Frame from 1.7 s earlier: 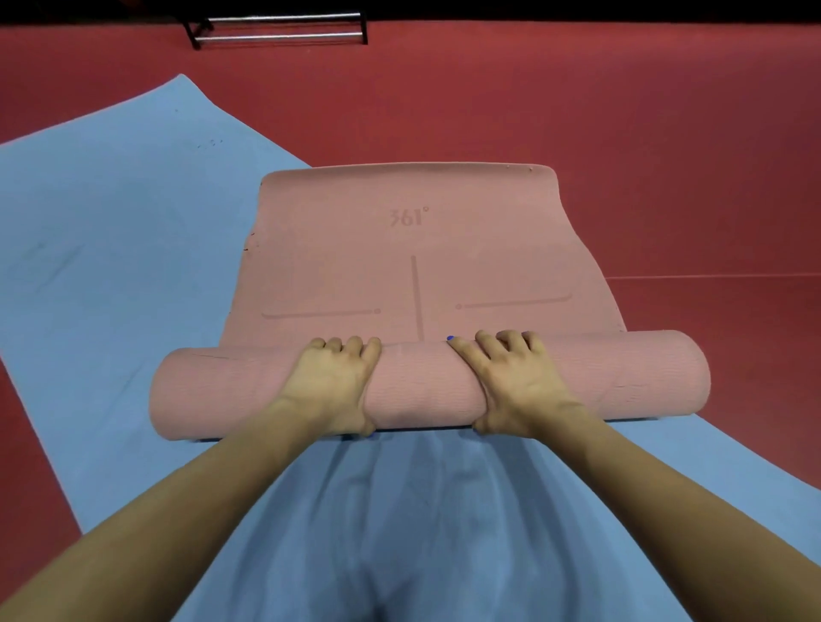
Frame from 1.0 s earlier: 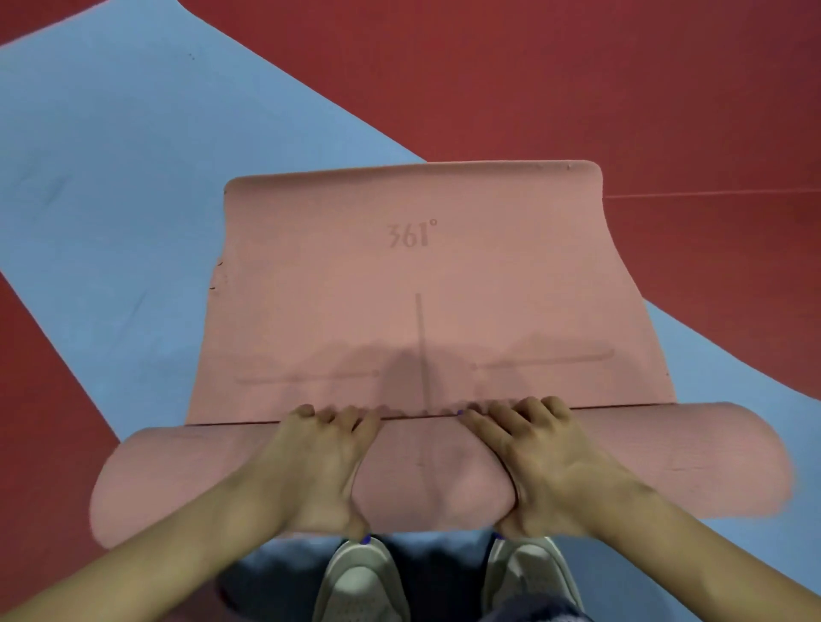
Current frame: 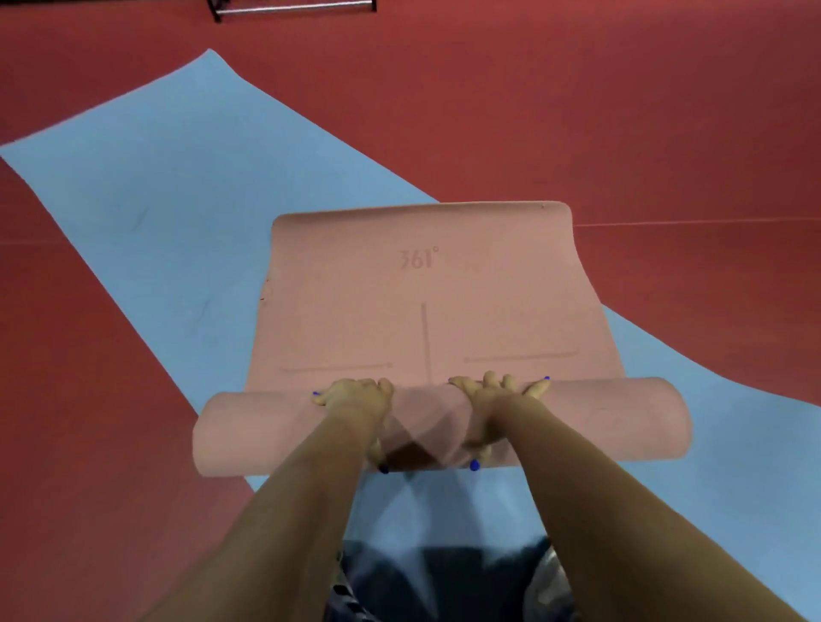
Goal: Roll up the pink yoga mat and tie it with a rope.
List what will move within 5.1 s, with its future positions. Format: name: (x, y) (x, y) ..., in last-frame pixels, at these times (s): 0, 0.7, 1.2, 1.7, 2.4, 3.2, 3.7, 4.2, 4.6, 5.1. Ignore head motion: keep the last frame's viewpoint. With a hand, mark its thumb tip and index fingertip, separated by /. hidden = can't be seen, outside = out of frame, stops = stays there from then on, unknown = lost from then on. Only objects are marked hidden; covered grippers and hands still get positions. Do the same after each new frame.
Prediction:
pink yoga mat: (434, 391) (442, 380) (434, 352) (436, 313) (432, 277) (431, 291) (422, 437) (428, 421) stops
left hand: (380, 469)/(377, 381) (389, 442)/(379, 371) (424, 424)/(379, 340) (409, 363)/(410, 318) (421, 314)/(410, 244) (387, 341)/(392, 275) (379, 494)/(390, 409) (405, 376)/(384, 332) (424, 342)/(403, 362) (496, 370)/(474, 375)
right hand: (474, 462)/(452, 374) (474, 445)/(449, 369) (473, 387)/(470, 357) (465, 309)/(450, 301) (481, 333)/(464, 284) (463, 333)/(461, 276) (464, 499)/(461, 417) (479, 434)/(488, 409) (483, 446)/(474, 457) (493, 439)/(474, 436)

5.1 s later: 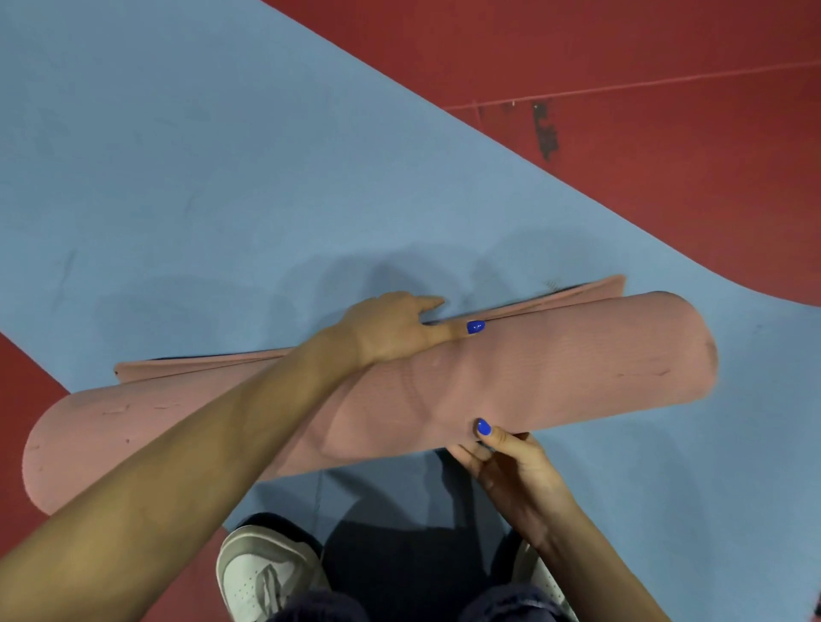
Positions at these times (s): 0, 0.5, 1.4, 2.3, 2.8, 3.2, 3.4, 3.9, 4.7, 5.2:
pink yoga mat: (382, 395) (470, 124) hidden hidden hidden hidden hidden hidden hidden hidden
right hand: (473, 431)/(450, 405) (494, 390)/(501, 211) unknown

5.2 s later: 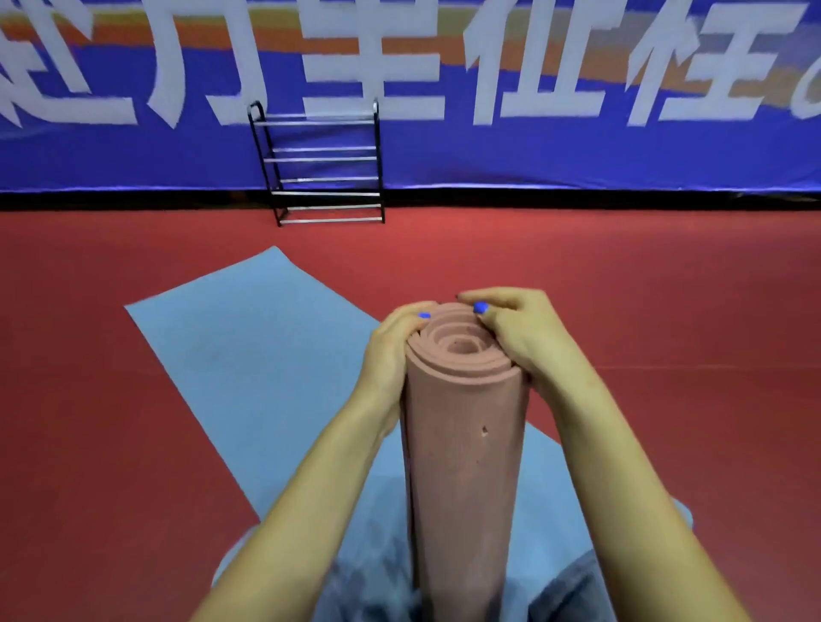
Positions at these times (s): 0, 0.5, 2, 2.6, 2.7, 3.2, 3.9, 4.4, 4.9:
pink yoga mat: (462, 468) (441, 489) (515, 507) (517, 505) (501, 494) (550, 314) (462, 455) (459, 504) (482, 500)
left hand: (424, 325)/(439, 310) (392, 317)/(412, 301) (577, 475)/(509, 375) (505, 396)/(475, 343) (481, 376)/(442, 311) (507, 5)/(579, 24) (420, 261)/(486, 291) (422, 363)/(447, 367) (401, 336)/(476, 363)
right hand: (477, 315)/(455, 303) (480, 306)/(463, 285) (514, 370)/(495, 363) (497, 384)/(501, 370) (491, 374)/(490, 341) outside (522, 264)/(494, 243) (516, 377)/(486, 379) (440, 347)/(501, 353)

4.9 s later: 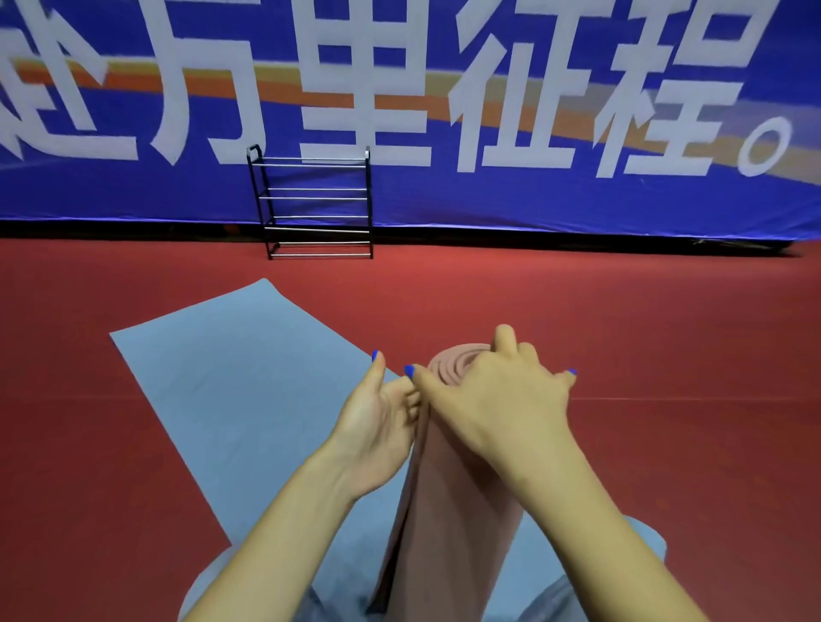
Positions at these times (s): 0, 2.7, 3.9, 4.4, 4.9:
pink yoga mat: (452, 500) hidden (401, 466) (411, 469) (423, 472)

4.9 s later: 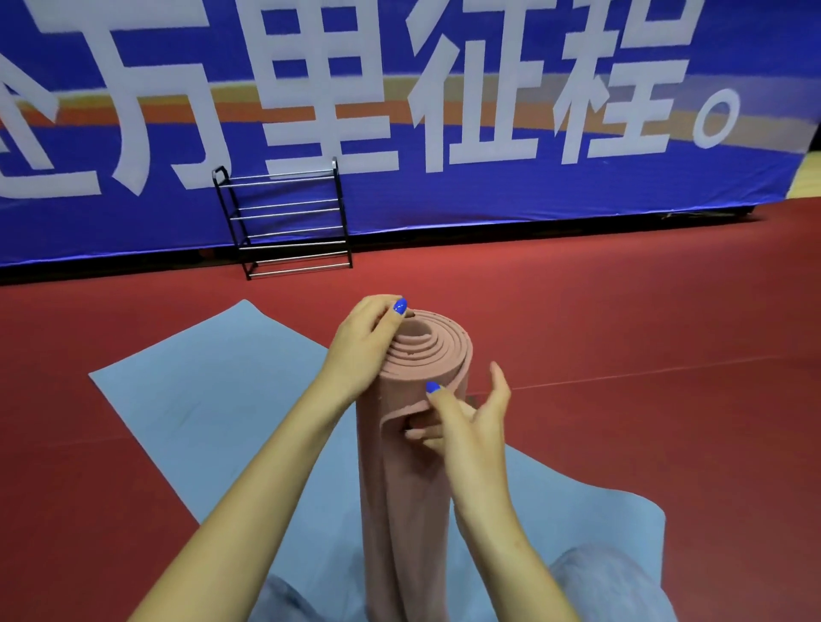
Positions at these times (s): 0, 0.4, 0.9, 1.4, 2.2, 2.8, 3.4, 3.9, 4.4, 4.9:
pink yoga mat: (408, 475) (407, 455) (400, 461) (399, 466) (396, 459) (411, 482) (431, 488) (575, 499) (716, 578) (674, 496)
left hand: (405, 303)/(413, 317) (433, 368)/(418, 307) (420, 424)/(380, 307) (430, 447)/(403, 330) (433, 434)/(369, 342) (451, 448)/(383, 343) (480, 459)/(408, 345) (647, 491)/(597, 358) outside/(775, 469) (731, 529)/(708, 411)
right hand: (422, 389)/(471, 351) (414, 389)/(453, 329) (399, 386)/(435, 351) (393, 344)/(389, 335) (322, 323)/(322, 267) (310, 263)/(312, 199) (412, 293)/(410, 230) (669, 614)/(690, 580) outside outside

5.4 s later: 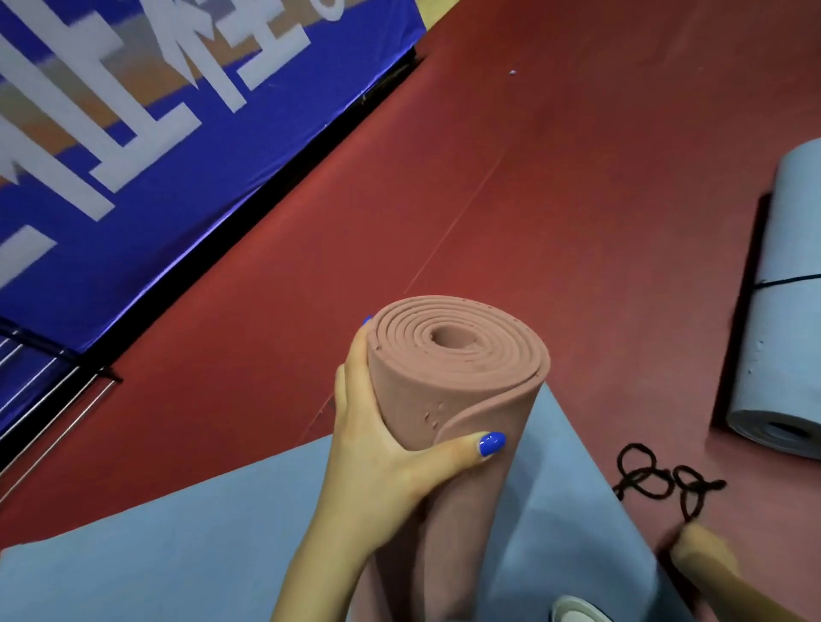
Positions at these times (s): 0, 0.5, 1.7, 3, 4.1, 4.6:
pink yoga mat: (466, 472) (448, 507) outside outside outside outside
black rope: (694, 503) (693, 523) hidden outside outside outside

